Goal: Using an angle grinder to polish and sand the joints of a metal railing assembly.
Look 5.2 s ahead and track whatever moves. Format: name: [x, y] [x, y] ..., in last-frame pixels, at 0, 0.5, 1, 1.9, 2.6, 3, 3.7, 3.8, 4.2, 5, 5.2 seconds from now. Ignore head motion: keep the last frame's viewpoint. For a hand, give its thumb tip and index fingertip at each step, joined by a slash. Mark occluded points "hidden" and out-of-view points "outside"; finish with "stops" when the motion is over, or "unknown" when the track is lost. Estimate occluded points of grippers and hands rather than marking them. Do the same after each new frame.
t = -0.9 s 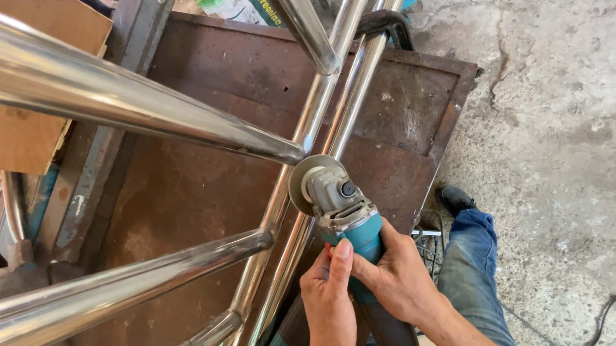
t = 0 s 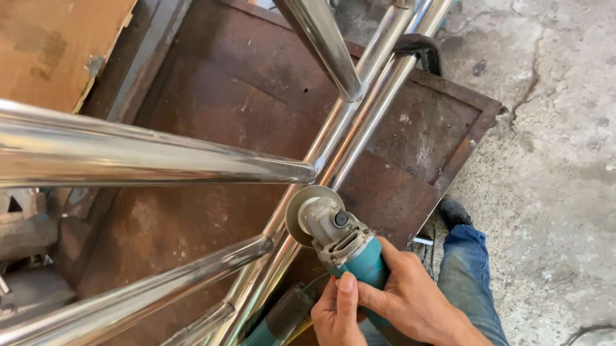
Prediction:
teal angle grinder with grey metal head and small disc: [358, 259] [370, 246] [378, 241] [380, 243] [382, 238] [385, 229] [385, 232] [386, 230] [398, 234] [411, 197] [402, 194]
left hand: [347, 279]/[361, 270] [365, 267]/[375, 265] [375, 261]/[383, 258] [380, 263]/[388, 259] [382, 255]/[387, 252] [389, 242]/[386, 239] [387, 244]/[385, 246] [389, 243]/[387, 243] [402, 260]/[379, 243] [378, 228]/[404, 218] [368, 212]/[409, 196]
right hand: [348, 283]/[350, 252] [362, 270]/[358, 241] [370, 266]/[364, 236] [376, 266]/[366, 239] [377, 261]/[366, 236] [384, 248]/[369, 228] [381, 249]/[368, 232] [383, 248]/[368, 229] [416, 226]/[398, 219] [434, 173]/[427, 175] [411, 210]/[407, 189]

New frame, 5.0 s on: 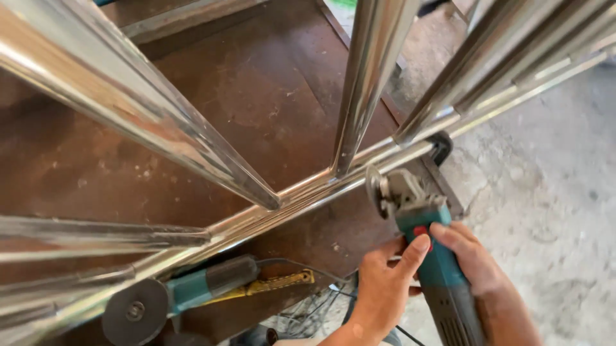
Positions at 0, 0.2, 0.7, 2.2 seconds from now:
teal angle grinder with grey metal head and small disc: [428, 236] [435, 229] [420, 190] [417, 197]
left hand: [423, 242]/[426, 248] [421, 226]/[439, 233] [399, 194]/[432, 194] [397, 204]/[425, 193]
right hand: [443, 230]/[430, 230] [429, 245]/[427, 229] [422, 215]/[435, 199] [421, 224]/[432, 205]

